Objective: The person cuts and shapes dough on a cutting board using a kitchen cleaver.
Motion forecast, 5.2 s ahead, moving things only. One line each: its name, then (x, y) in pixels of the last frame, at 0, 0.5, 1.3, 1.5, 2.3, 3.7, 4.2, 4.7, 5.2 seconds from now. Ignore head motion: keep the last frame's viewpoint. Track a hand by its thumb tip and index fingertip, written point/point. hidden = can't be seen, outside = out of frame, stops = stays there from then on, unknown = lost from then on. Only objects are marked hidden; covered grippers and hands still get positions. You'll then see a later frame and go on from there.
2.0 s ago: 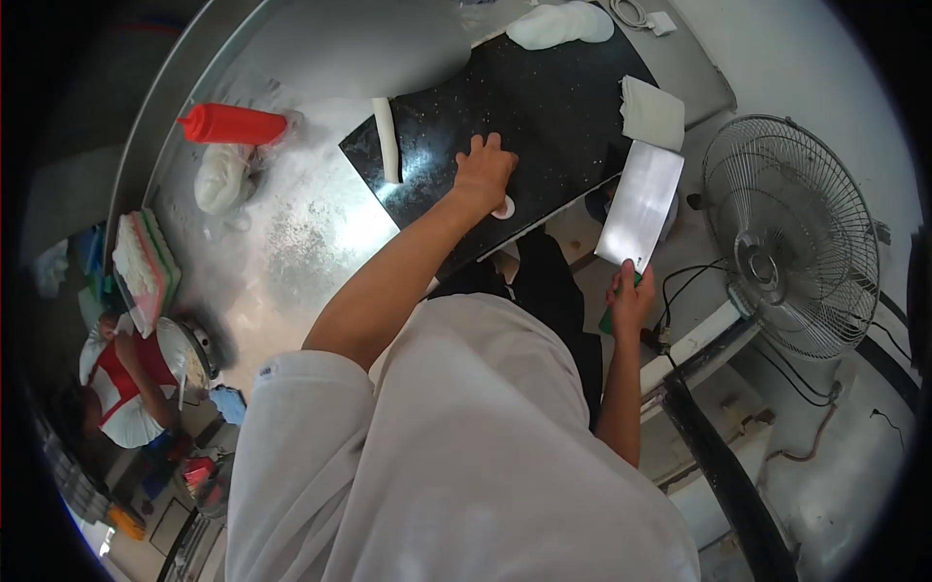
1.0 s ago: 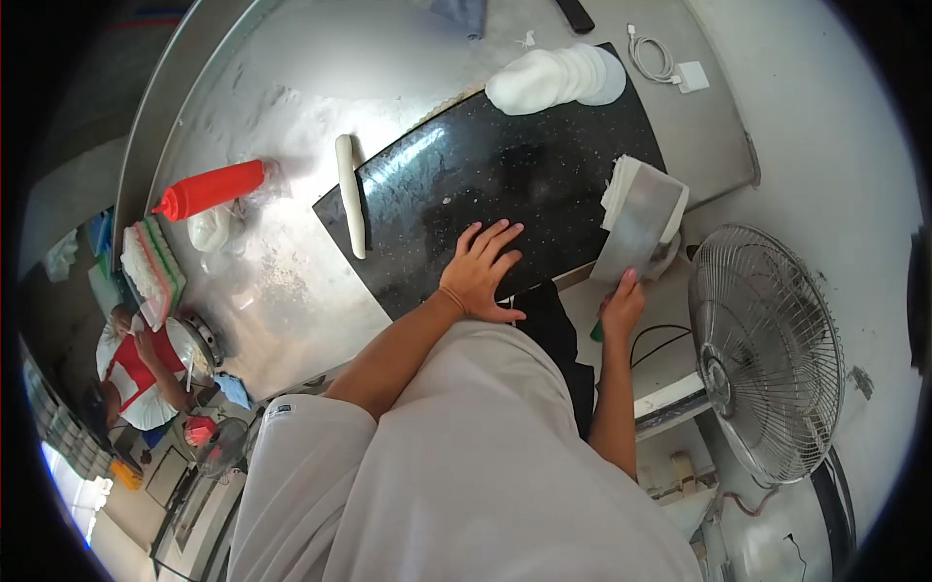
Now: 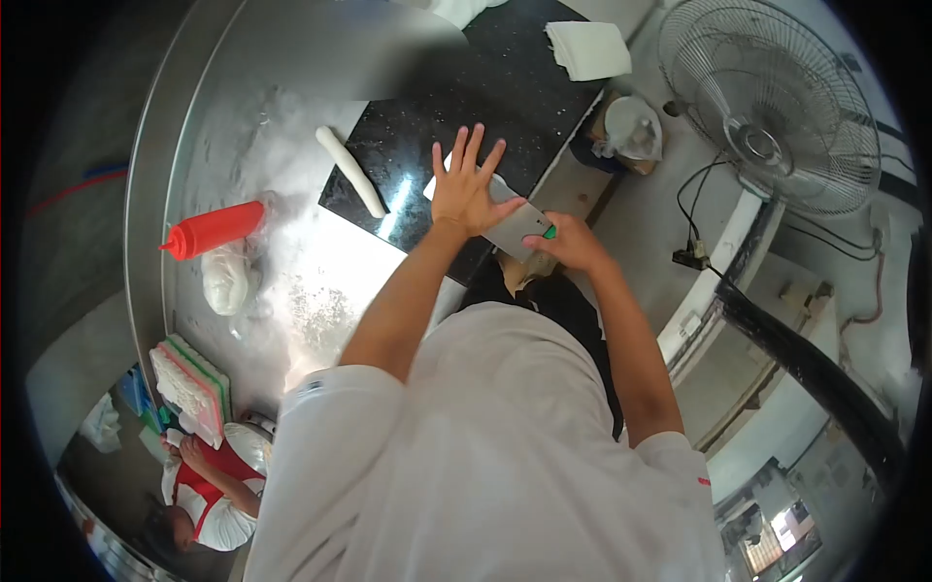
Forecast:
steel cleaver with green handle: (498, 215) (505, 171) (511, 199) (527, 159) (534, 158) (480, 240) (507, 210) (517, 107) (389, 120)
small white dough piece: (489, 196) (489, 196) (489, 196) (489, 196) (489, 196) (487, 193) (447, 66) (439, 20) hidden
left hand: (526, 188)/(495, 124) (530, 169)/(518, 102) (538, 205)/(559, 139) (555, 165)/(557, 97) (558, 159)/(560, 93) (492, 172)/(492, 166) (433, 46)/(424, 38) (382, 59)/(356, 59) (384, 202)/(363, 204)
right hand: (527, 246)/(542, 228) (528, 213)/(550, 181) (517, 249)/(549, 219) (545, 213)/(571, 179) (559, 206)/(571, 163) (512, 280)/(522, 259) (549, 238)/(556, 220) (567, 124)/(570, 109) (447, 95)/(444, 81)

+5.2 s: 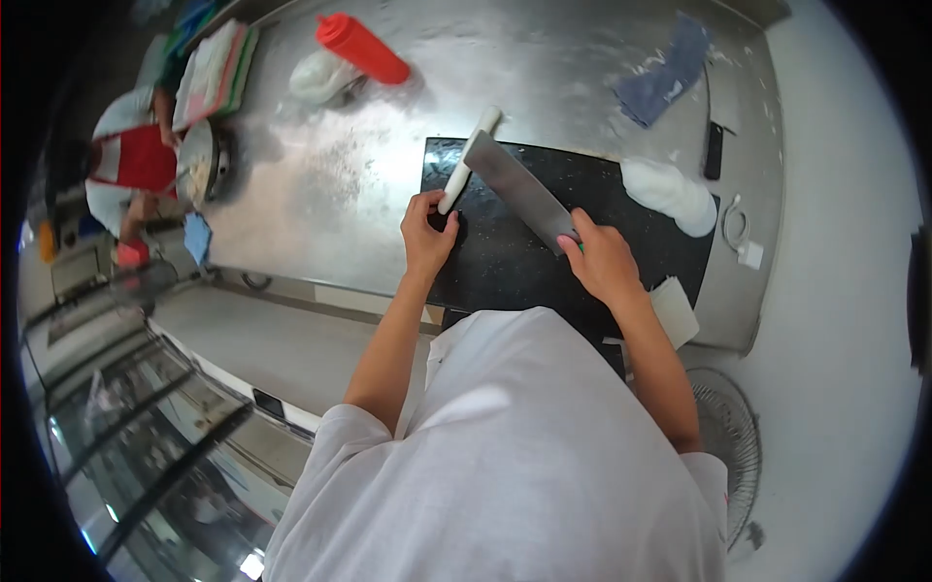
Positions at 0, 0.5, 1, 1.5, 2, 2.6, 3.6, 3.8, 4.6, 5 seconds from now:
steel cleaver with green handle: (524, 195) (489, 207) (467, 201) (452, 209) (586, 370) (641, 399) (656, 365) (604, 397) (543, 292) (539, 304)
small white dough piece: hidden (442, 197) (439, 194) (422, 194) (507, 300) hidden (513, 281) (513, 285) (516, 302) (516, 302)
left hand: (453, 209)/(442, 193) (435, 204)/(436, 190) (427, 206)/(423, 199) (414, 196)/(411, 186) (507, 297)/(519, 288) (557, 343)/(589, 299) (560, 339)/(586, 294) (542, 342)/(582, 290) (560, 308)/(607, 278) (550, 322)/(609, 303)
right hand: (565, 240)/(579, 230) (523, 243)/(532, 224) (501, 251)/(515, 233) (473, 265)/(490, 254) (537, 386)/(552, 389) (609, 418)/(600, 411) (623, 383)/(614, 383) (568, 401)/(560, 405) (517, 328)/(555, 330) (499, 326)/(539, 334)

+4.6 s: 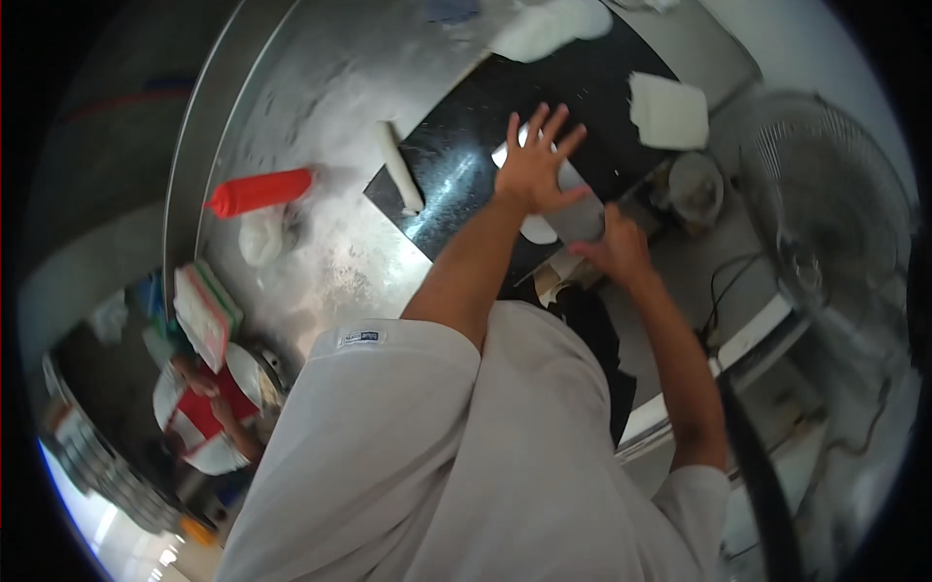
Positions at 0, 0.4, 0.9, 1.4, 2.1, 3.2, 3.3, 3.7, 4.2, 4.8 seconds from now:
steel cleaver with green handle: (561, 196) (569, 209) (583, 216) (591, 197) (594, 186) (575, 197) (544, 243) (520, 269) (534, 222) (503, 129)
small white dough piece: (539, 228) (539, 228) (539, 228) (539, 228) (539, 228) (548, 225) (545, 226) (519, 155) (513, 40) hidden
left hand: (587, 193)/(588, 131) (593, 213)/(615, 147) (606, 227)/(630, 167) (618, 207)/(631, 139) (628, 197)/(634, 123) (558, 212)/(591, 216) (552, 213)/(572, 210) (519, 151)/(513, 135) (506, 39)/(485, 33) (419, 220)/(403, 205)
right hand: (576, 246)/(606, 215) (562, 260)/(600, 234) (579, 269)/(614, 240) (596, 252)/(628, 218) (610, 241)/(636, 204) (569, 247)/(591, 222) (548, 278)/(568, 256) (539, 317)/(561, 303) (577, 254)/(592, 235) (569, 143)/(566, 126)

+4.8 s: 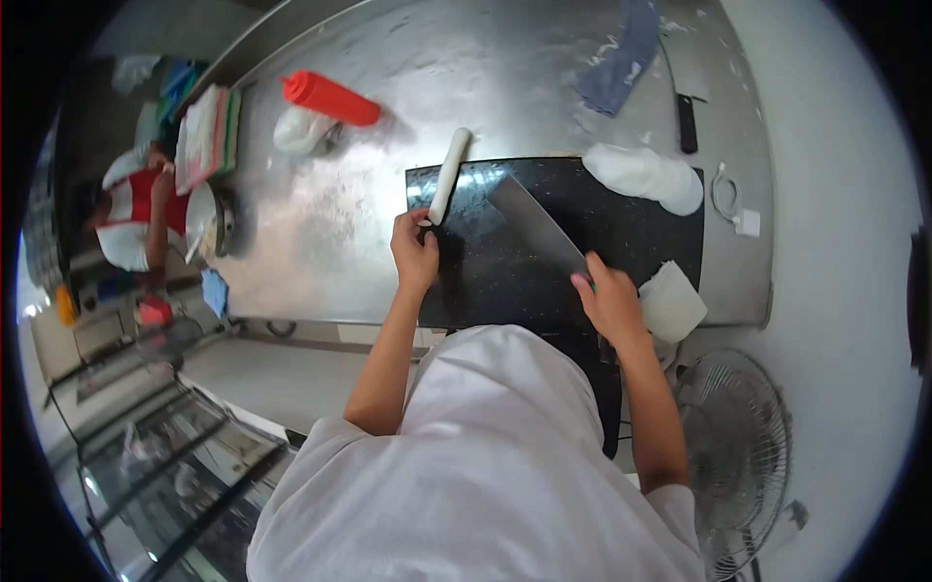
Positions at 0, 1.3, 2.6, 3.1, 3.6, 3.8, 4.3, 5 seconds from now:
steel cleaver with green handle: (542, 230) (517, 283) (667, 334) (635, 361) (509, 349) (484, 318) (535, 299) (504, 319)
small white dough piece: hidden (450, 273) hidden hidden (495, 304) stops
left hand: (427, 231)/(425, 212) (446, 278)/(449, 268) (538, 343)/(564, 298) (553, 336)/(568, 295) (552, 302)/(567, 257) (503, 336)/(543, 295) (542, 328)/(597, 303) (506, 347)/(567, 336)
right hand: (576, 280)/(585, 266) (506, 331)/(526, 324) (651, 358)/(642, 358) (613, 377)/(595, 388) (476, 382)/(495, 385) (469, 352)/(498, 346) (491, 335)/(533, 338) (468, 348)/(508, 351)

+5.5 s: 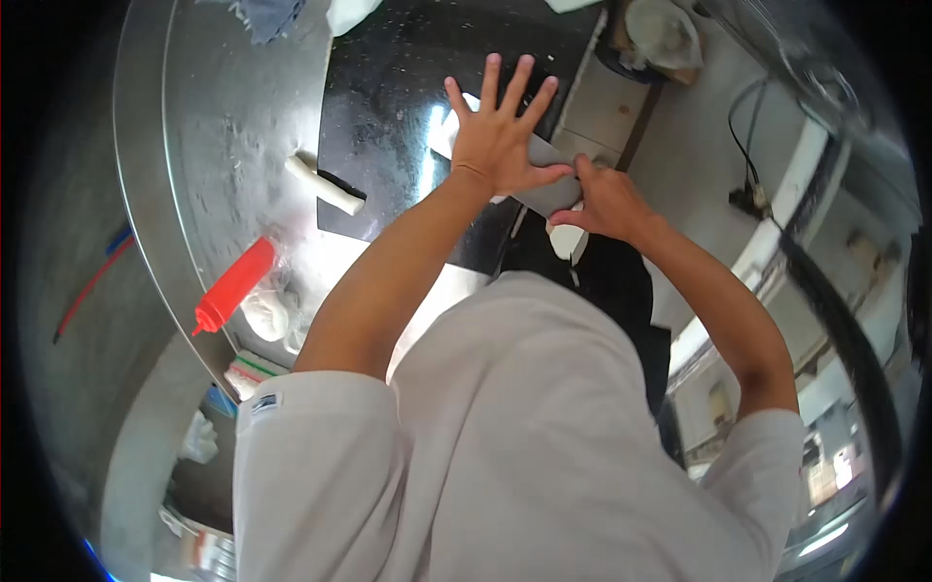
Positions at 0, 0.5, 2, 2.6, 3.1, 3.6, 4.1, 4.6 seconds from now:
steel cleaver with green handle: (520, 160) (527, 138) (505, 243) (476, 129) (431, 49) (364, 181) (400, 184) (634, 164)
small white dough piece: (487, 182) (487, 182) (482, 166) outside hidden hidden hidden hidden
small white dough piece: hidden hidden hidden hidden hidden (384, 210) (383, 218) (485, 172)
left hand: (564, 163)/(554, 78) (572, 134)/(542, 43) (457, 173)/(458, 156) (331, 3)/(304, 5) (340, 188)/(314, 202) (387, 224)/(371, 234) (381, 231)/(369, 233) (477, 183)/(458, 159)
right hand: (556, 220)/(576, 168) (571, 188)/(584, 135) (543, 285)/(558, 256) (554, 143)/(551, 110) (505, 31)/(493, 10) (406, 136)/(385, 122) (467, 173)/(450, 146) (650, 220)/(669, 198)

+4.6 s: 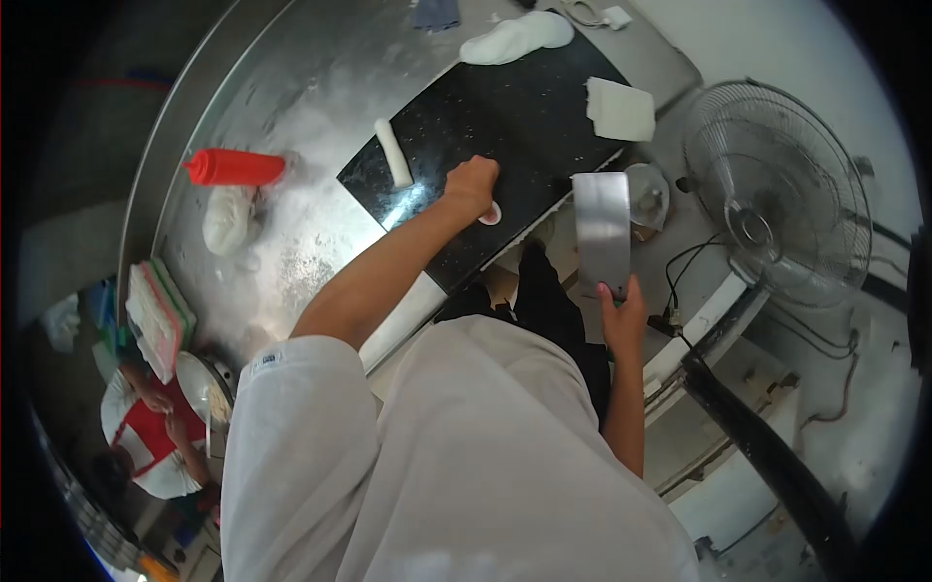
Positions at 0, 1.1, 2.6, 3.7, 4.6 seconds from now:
steel cleaver with green handle: (603, 240) (617, 132) (521, 176) (532, 185) (549, 178)
left hand: (487, 212)/(485, 189) (537, 215)/(542, 176) (550, 189)/(568, 132) (558, 197)/(571, 135) (573, 181)/(585, 122)
right hand: (601, 280)/(617, 272) (624, 155)/(624, 171) (512, 231)/(548, 208) (538, 240)/(564, 209) (565, 218)/(570, 195)

